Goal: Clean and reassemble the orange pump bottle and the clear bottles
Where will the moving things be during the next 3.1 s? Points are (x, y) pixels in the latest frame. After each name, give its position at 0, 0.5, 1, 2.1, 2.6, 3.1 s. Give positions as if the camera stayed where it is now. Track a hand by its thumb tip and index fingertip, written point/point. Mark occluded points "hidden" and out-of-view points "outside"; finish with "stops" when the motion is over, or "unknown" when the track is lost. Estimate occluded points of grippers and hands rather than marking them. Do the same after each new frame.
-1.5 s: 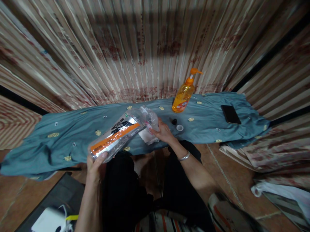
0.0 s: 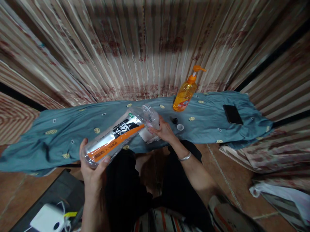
left hand: (107, 154)/(85, 140) (111, 154)/(91, 146) (109, 153)/(95, 145) (116, 153)/(96, 144) (114, 153)/(97, 144) unknown

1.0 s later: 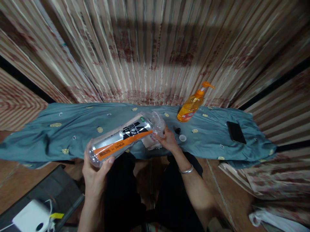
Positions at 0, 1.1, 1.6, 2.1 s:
left hand: (110, 154)/(96, 144) (117, 155)/(98, 143) (116, 155)/(100, 143) unknown

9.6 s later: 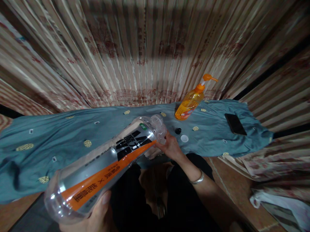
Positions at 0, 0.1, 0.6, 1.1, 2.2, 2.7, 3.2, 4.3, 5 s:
left hand: (113, 181)/(59, 172) (110, 183)/(60, 172) (113, 182)/(70, 170) (113, 182)/(68, 171) (115, 181)/(69, 171) (113, 181)/(74, 167) (112, 180)/(73, 172) (112, 181)/(76, 172) (116, 181)/(76, 172)

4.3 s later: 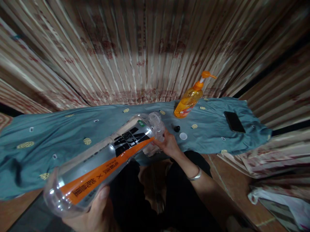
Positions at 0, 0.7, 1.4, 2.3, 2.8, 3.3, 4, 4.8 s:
left hand: (111, 177)/(75, 168) (114, 177)/(75, 167) (112, 177)/(70, 167) (115, 178)/(77, 166) (115, 175)/(94, 176) (114, 174)/(79, 161) (113, 172)/(88, 163) (111, 172)/(93, 166)

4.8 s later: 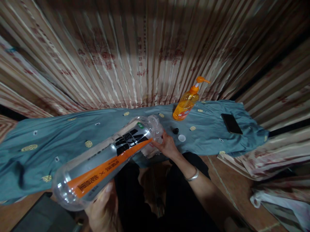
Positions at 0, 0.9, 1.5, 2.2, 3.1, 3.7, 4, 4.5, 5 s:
left hand: (112, 172)/(95, 167) (114, 176)/(103, 177) (114, 172)/(101, 173) (115, 175)/(103, 176) (114, 173)/(100, 173) (115, 172)/(92, 163) (114, 171)/(99, 169) (114, 172)/(97, 169) (115, 172)/(96, 169)

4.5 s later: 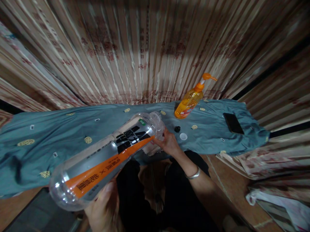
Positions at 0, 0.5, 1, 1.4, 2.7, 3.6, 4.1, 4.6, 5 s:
left hand: (115, 170)/(97, 167) (116, 170)/(96, 166) (115, 170)/(99, 166) (118, 169)/(96, 165) (116, 170)/(94, 161) (117, 171)/(91, 159) (117, 170)/(95, 161) (117, 172)/(88, 161) (116, 172)/(86, 159)

